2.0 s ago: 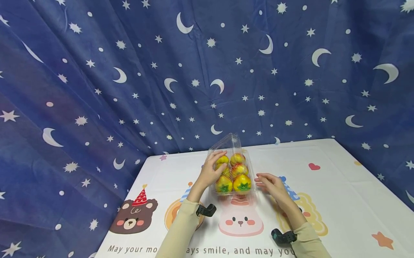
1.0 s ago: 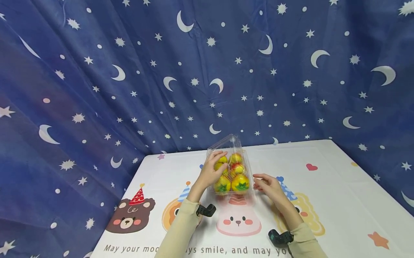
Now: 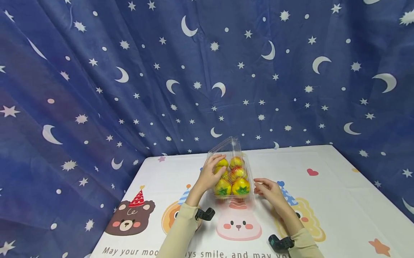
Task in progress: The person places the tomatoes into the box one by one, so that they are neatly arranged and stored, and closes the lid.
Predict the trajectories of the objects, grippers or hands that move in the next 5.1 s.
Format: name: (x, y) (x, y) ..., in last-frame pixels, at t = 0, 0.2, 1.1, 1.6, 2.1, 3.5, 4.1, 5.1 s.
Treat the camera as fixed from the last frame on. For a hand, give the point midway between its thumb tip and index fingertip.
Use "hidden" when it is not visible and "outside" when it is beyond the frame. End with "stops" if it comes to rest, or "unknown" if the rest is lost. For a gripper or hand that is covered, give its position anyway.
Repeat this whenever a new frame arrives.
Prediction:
clear plastic clamshell box lid: (221, 162) (221, 162) (223, 163) (225, 164) (227, 166) (230, 173) stops
left hand: (225, 161) (225, 161) (227, 163) (229, 165) (231, 167) (234, 170) (234, 172) (235, 174)

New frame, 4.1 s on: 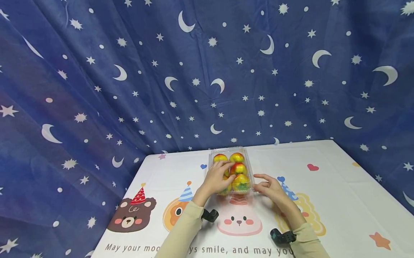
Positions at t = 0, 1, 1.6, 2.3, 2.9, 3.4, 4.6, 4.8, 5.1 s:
right hand: (253, 180) (253, 182) (253, 181) (253, 182) (254, 182) (254, 179) (246, 151) (246, 149) (246, 147)

